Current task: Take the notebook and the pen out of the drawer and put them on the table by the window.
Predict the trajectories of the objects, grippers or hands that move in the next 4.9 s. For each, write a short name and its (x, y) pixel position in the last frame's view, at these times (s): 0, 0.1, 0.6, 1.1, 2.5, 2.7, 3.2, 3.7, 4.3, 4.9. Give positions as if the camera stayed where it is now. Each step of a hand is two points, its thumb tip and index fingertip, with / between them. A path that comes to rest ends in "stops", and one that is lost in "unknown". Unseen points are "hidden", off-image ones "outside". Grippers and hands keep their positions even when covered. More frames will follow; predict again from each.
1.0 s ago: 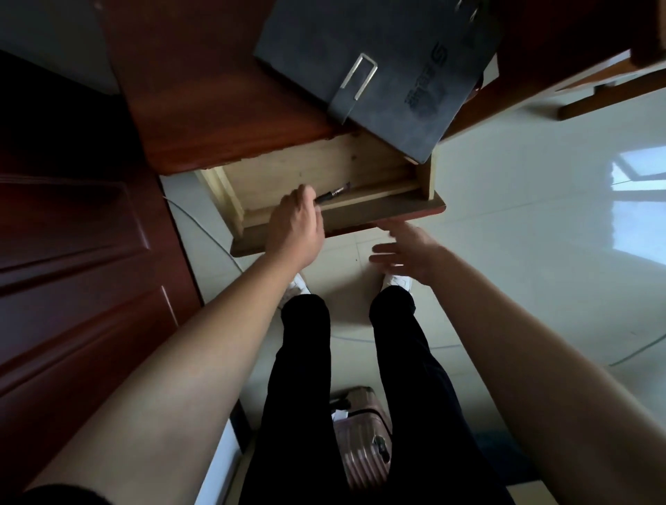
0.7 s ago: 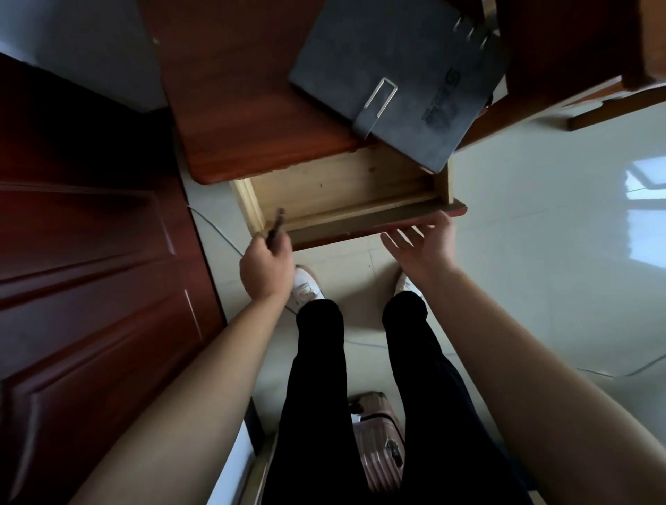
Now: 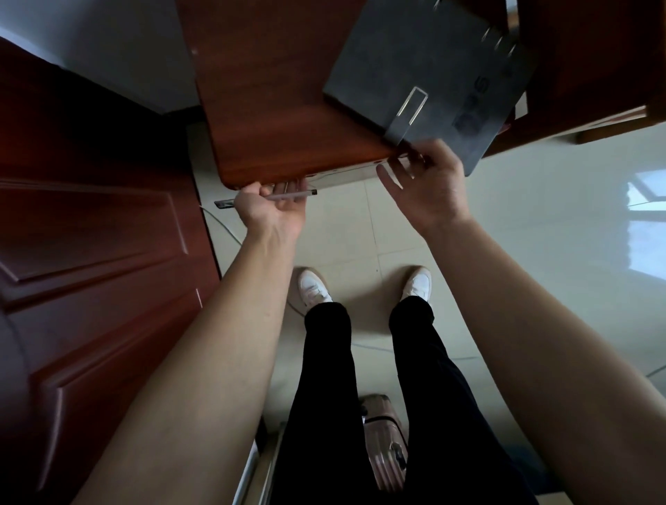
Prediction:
gray ring-bound notebook: (430, 75) (430, 76) (465, 120) (638, 335) outside outside outside hidden hidden hidden
pen with black cap: (267, 198) (266, 200) (259, 178) (598, 156) hidden hidden hidden hidden hidden hidden
left hand: (267, 182)/(268, 188) (268, 185)/(269, 191) (277, 182)/(289, 186) outside unknown
right hand: (404, 146)/(409, 147) (420, 121)/(407, 134) (468, 170)/(463, 162) outside outside unknown

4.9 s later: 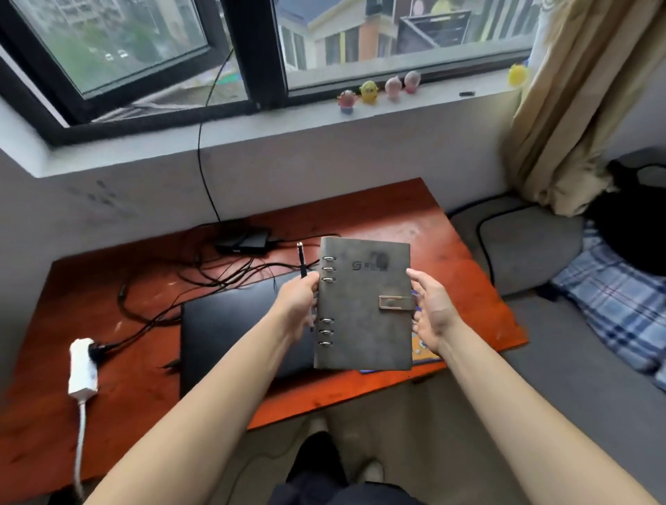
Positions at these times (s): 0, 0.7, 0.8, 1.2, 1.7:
gray ring-bound notebook: (364, 303) (389, 240) (389, 239) (403, 245) (403, 249)
pen with black cap: (306, 283) (350, 240) (350, 240) (366, 246) (373, 268)
left hand: (322, 278)/(333, 276) (360, 233)/(366, 234) (359, 231)/(364, 232) (374, 239)/(378, 240) (366, 261)/(352, 263)
right hand: (405, 273)/(389, 280) (405, 213)/(394, 223) (404, 211)/(394, 221) (411, 232)/(421, 234) (419, 255)/(427, 240)

